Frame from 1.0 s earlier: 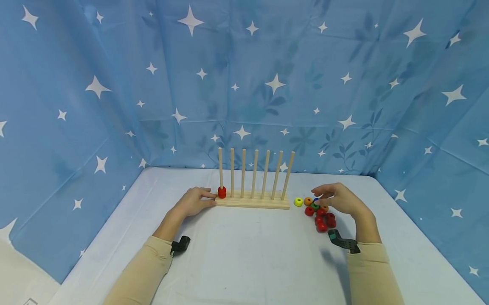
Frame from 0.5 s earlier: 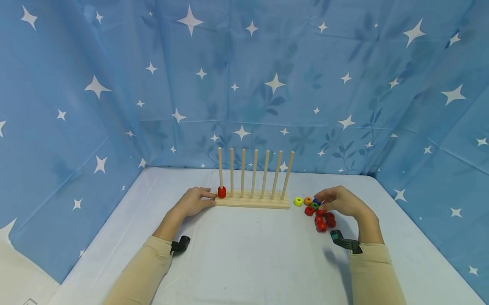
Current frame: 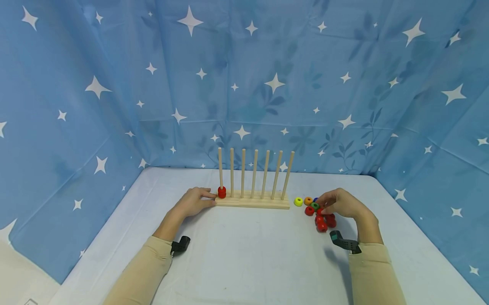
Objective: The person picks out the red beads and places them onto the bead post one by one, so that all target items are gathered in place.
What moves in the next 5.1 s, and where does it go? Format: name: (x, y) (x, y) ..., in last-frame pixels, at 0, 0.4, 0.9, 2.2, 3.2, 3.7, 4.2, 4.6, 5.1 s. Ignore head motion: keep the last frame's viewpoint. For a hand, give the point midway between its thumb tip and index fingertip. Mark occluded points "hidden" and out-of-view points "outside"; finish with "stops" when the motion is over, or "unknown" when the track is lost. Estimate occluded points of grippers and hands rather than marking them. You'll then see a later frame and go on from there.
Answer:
red bead: (320, 213) (320, 212) (320, 212) (316, 196) (311, 190) (307, 182) (303, 178) (300, 173) (290, 170)
right hand: (324, 210) (324, 212) (325, 212) (315, 198) (311, 190) (307, 184) (304, 179) (301, 174) (290, 172)

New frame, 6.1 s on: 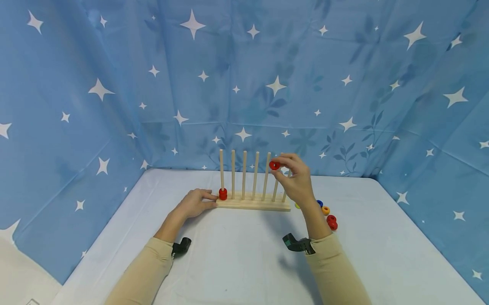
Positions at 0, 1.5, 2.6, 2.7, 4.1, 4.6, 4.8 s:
red bead: (274, 165) (249, 155) (233, 150) (232, 150) (221, 150) stops
right hand: (275, 167) (249, 156) (234, 150) (233, 150) (223, 150) stops

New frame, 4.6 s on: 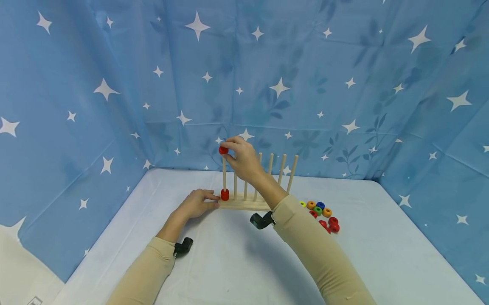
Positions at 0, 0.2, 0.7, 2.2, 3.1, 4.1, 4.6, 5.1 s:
red bead: (223, 150) (223, 150) (223, 150) (224, 151) (225, 188) stops
right hand: (225, 150) (225, 150) (225, 149) (225, 151) (226, 150) (239, 160) (246, 168) (255, 171)

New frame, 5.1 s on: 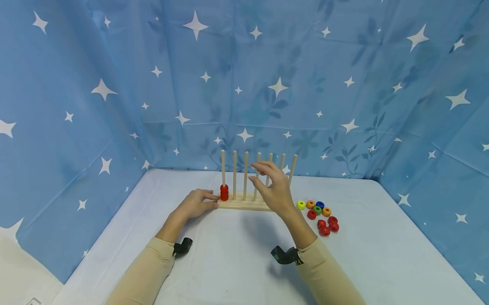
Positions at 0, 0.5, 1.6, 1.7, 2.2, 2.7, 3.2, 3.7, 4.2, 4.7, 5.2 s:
right hand: (254, 171) (266, 166) (295, 160) (297, 160) (309, 159) (316, 162) (315, 170) (313, 179) (314, 190) (314, 195) (315, 202)

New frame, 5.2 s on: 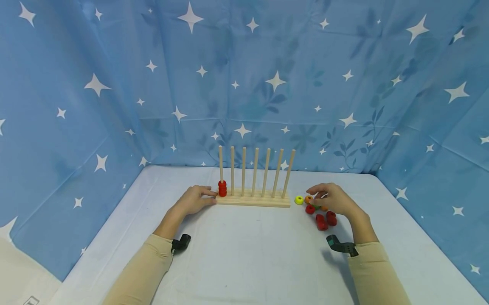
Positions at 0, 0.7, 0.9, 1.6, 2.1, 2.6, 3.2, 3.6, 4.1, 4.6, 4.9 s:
red bead: (310, 209) (310, 209) (309, 210) (308, 209) (306, 210) (305, 210) (304, 206) (302, 201) (302, 197) (301, 191) (299, 186)
right hand: (314, 197) (313, 206) (313, 207) (311, 210) (310, 212) (308, 213) (307, 209) (306, 203) (305, 199) (303, 192) (302, 188)

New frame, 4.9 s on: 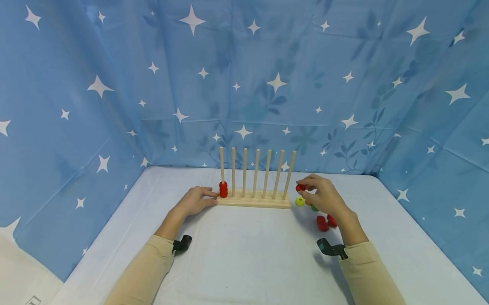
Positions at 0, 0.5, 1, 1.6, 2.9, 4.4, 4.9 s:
red bead: (300, 187) (297, 184) (290, 181) (285, 179) (265, 174) (239, 159) (235, 152)
right hand: (302, 189) (300, 185) (293, 182) (287, 180) (267, 174) (240, 160) (236, 153)

